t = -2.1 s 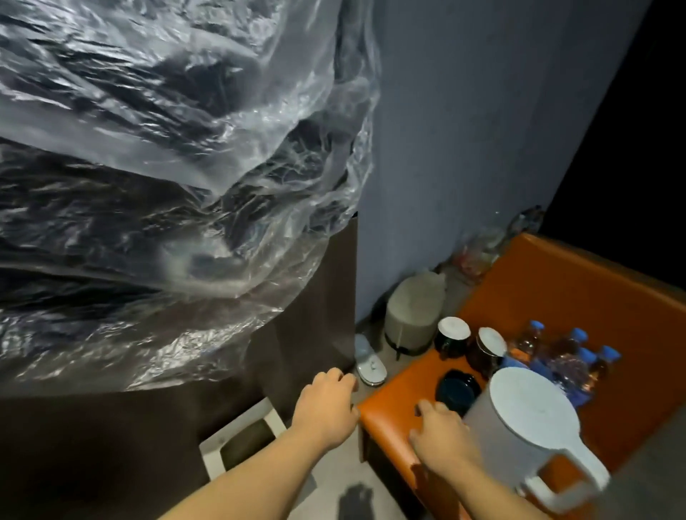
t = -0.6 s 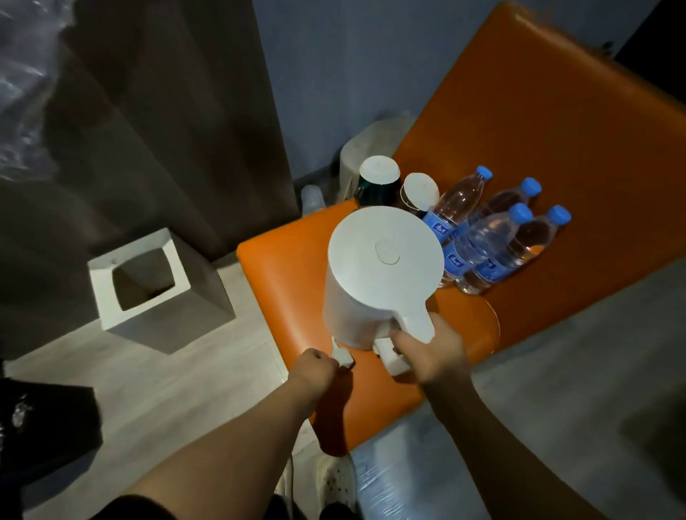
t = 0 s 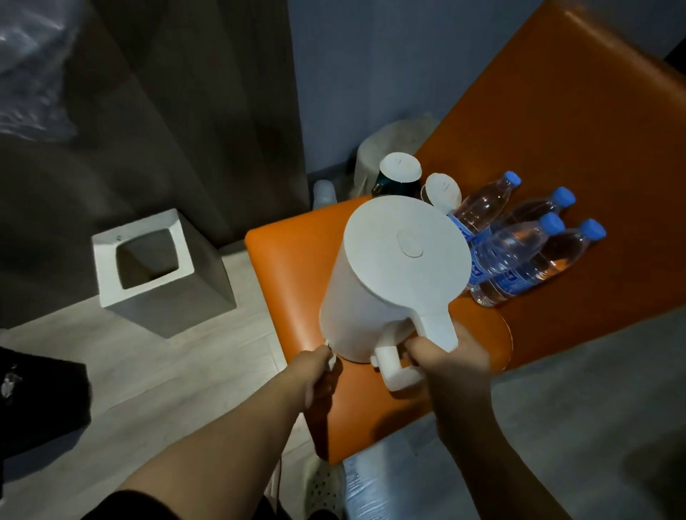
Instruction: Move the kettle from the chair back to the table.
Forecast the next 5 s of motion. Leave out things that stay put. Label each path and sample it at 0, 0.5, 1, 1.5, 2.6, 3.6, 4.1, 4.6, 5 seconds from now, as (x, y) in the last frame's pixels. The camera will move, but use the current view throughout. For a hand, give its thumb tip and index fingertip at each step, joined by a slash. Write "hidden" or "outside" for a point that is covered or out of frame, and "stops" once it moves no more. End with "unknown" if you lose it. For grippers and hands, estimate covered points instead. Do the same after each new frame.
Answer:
white electric kettle: (390, 284) (25, 240) hidden hidden hidden hidden hidden hidden hidden
round white kettle base: (332, 355) (17, 356) hidden hidden hidden hidden hidden hidden hidden
left hand: (331, 357)/(337, 364) (75, 375)/(79, 377) unknown
right hand: (370, 358)/(393, 349) (178, 298)/(170, 293) unknown

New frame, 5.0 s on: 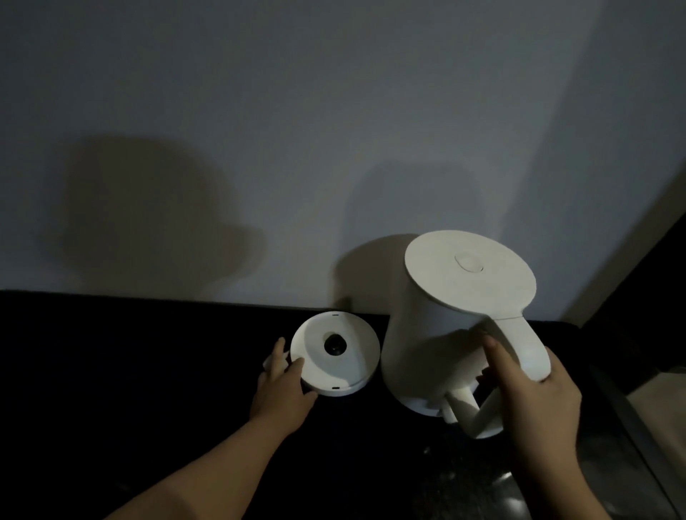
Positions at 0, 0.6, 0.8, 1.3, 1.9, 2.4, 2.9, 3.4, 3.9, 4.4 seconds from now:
white electric kettle: (451, 324) (449, 299) (446, 296) (442, 304) (345, 270) (333, 275) (329, 279) (369, 281) (405, 286) (410, 310)
round white kettle base: (334, 352) (339, 333) (337, 330) (333, 332) (323, 362) (323, 362) (323, 362) hidden hidden hidden
left hand: (314, 386)/(301, 350) (342, 380)/(327, 339) (335, 390)/(326, 338) (345, 389)/(337, 343) (306, 238)/(314, 240) (296, 236)/(304, 238) (288, 231)/(294, 241) (347, 239)/(326, 255) (378, 243)/(347, 262) (422, 429)/(405, 389)
right hand: (483, 336)/(488, 346) (474, 328)/(481, 328) (474, 330)/(480, 325) (468, 327)/(480, 317) (398, 291)/(405, 286) (372, 293)/(376, 285) (388, 285)/(401, 271) (444, 264)/(450, 264) (458, 285)/(479, 262) (490, 455)/(497, 417)

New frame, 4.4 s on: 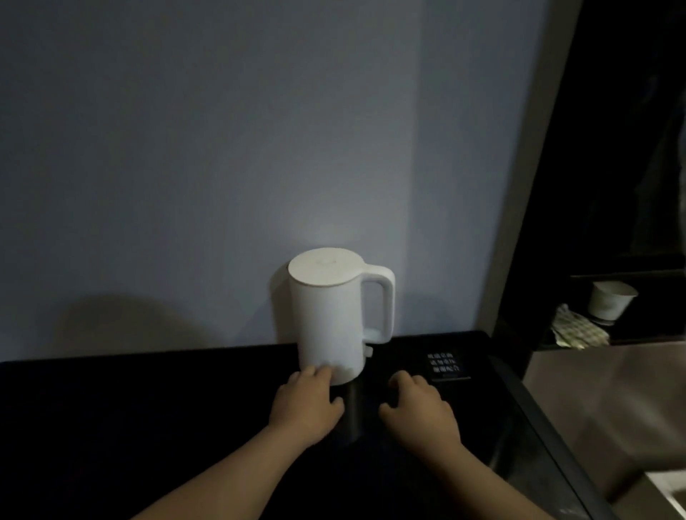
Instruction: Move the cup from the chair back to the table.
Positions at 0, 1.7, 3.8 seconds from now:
left hand: (341, 390)/(333, 370) outside outside
right hand: (381, 395)/(390, 377) outside outside

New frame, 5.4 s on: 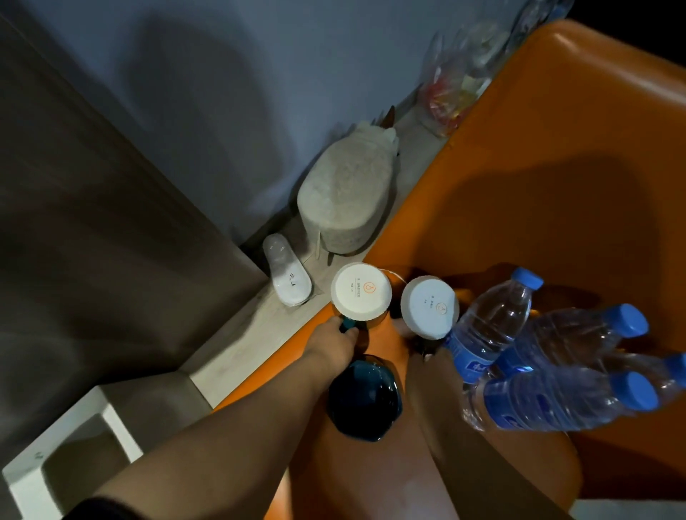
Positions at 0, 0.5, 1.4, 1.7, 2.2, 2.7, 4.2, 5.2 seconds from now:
dark green mug with white paper lid: (361, 298) (356, 298) (349, 299) (298, 284) outside hidden hidden hidden
dark brown mug with white paper lid: (427, 312) (426, 313) (416, 314) (387, 292) outside hidden hidden hidden
left hand: (353, 323)/(349, 320) (341, 323)/(340, 323) (338, 323)/(345, 327) (284, 314)/(296, 318) outside unknown
right hand: (419, 349)/(425, 352) (395, 348)/(397, 347) (401, 340)/(392, 339) (382, 327)/(370, 322) outside unknown

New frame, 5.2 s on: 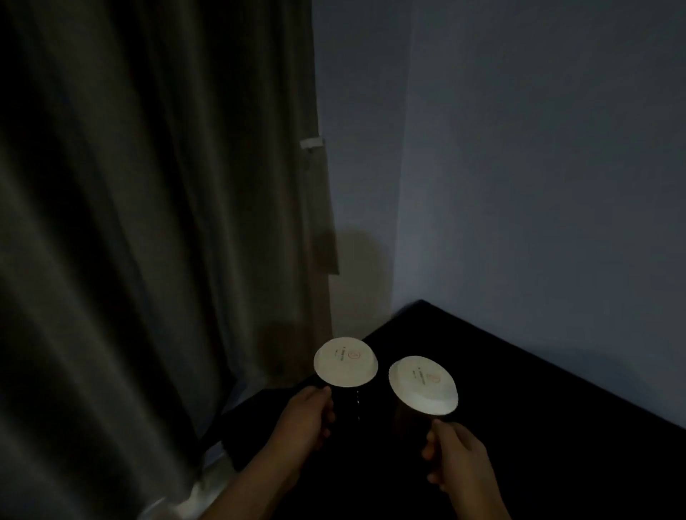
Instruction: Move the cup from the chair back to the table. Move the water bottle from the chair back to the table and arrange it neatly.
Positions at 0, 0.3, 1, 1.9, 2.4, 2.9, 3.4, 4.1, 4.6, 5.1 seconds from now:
dark green mug with white paper lid: (346, 376) (387, 329) (423, 296) (437, 294) stops
dark brown mug with white paper lid: (420, 399) (441, 356) (459, 317) (473, 313) stops
left hand: (327, 387)/(332, 405) (371, 335)/(371, 346) (412, 301)/(412, 305) (427, 296)/(429, 304) (435, 288)/(434, 288) (551, 394)/(555, 385) unknown
right hand: (432, 415)/(425, 440) (443, 368)/(432, 374) (456, 324)/(446, 325) (472, 318)/(465, 322) (472, 311)/(483, 317) (578, 428)/(600, 427) unknown

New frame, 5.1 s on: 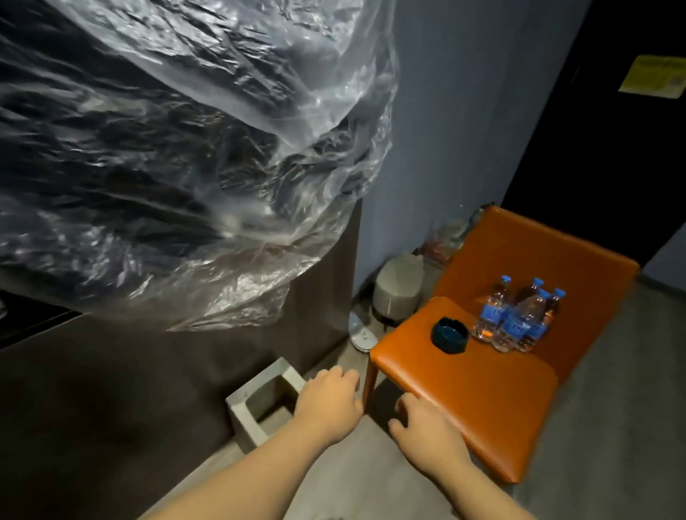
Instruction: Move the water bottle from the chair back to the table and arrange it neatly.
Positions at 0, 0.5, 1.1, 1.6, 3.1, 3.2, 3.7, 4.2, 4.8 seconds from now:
clear water bottle with blue cap: (492, 310) (492, 310) (492, 310) (491, 306) (464, 342) (446, 358) outside hidden hidden
clear water bottle with blue cap: (519, 322) (519, 322) (519, 322) (517, 322) (495, 337) (480, 346) outside outside hidden
left hand: (359, 390)/(357, 382) (417, 299)/(412, 296) (503, 292)/(493, 291) (505, 289)/(495, 289) (488, 319)/(475, 309) (471, 333)/(458, 323) outside unknown
right hand: (389, 414)/(390, 408) (438, 317)/(439, 316) (537, 298)/(533, 299) (532, 300)/(528, 290) (501, 322)/(500, 310) (488, 333)/(485, 320) outside unknown

